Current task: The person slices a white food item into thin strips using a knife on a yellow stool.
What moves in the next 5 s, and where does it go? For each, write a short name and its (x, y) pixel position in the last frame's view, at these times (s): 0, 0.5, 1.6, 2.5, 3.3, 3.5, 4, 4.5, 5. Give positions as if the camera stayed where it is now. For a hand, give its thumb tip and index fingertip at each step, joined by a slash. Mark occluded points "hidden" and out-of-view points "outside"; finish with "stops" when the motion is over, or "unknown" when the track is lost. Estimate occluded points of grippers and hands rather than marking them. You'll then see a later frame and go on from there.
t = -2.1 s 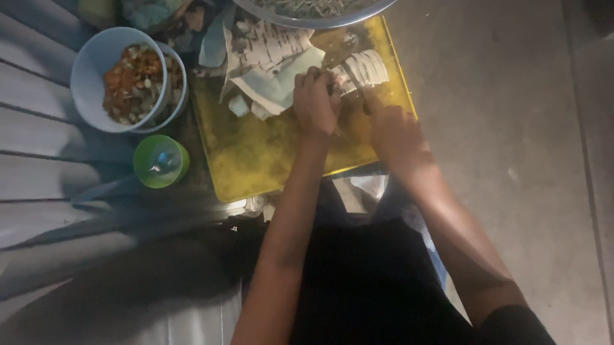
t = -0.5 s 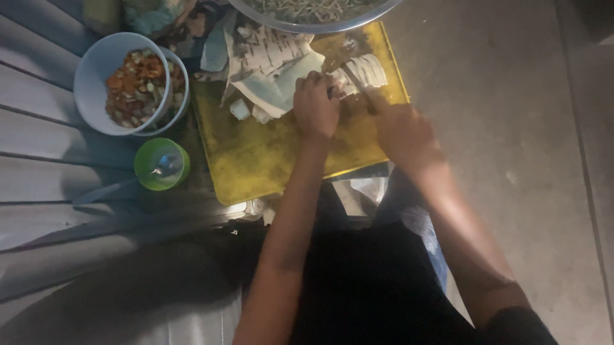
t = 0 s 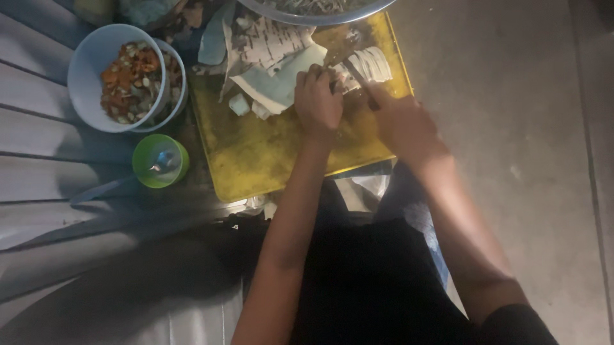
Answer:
kitchen knife: (364, 86) (375, 105) (363, 85) (360, 93) (379, 110) (372, 89) (364, 87) (365, 86) (374, 104)
right hand: (378, 106)/(369, 89) (400, 135)/(382, 107) (378, 114)/(369, 89) (378, 122)/(373, 89) (401, 138)/(389, 113) (395, 122)/(383, 94) (381, 112)/(371, 80) (384, 110)/(372, 89) (398, 131)/(385, 102)

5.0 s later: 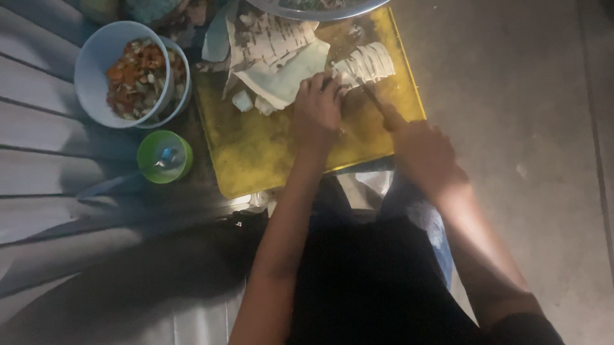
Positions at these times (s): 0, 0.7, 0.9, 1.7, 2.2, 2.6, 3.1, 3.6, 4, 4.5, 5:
kitchen knife: (376, 103) (374, 88) (367, 89) (375, 99) (384, 110) (366, 89) (360, 88) (362, 94) (374, 110) (410, 105) (420, 79)
right hand: (401, 132)/(387, 102) (395, 117)/(376, 83) (391, 111)/(374, 88) (398, 129)/(382, 104) (404, 138)/(394, 109) (381, 114)/(371, 85) (379, 110)/(374, 84) (375, 119)/(376, 97) (387, 137)/(382, 106) (430, 131)/(412, 107) (409, 126)/(432, 94)

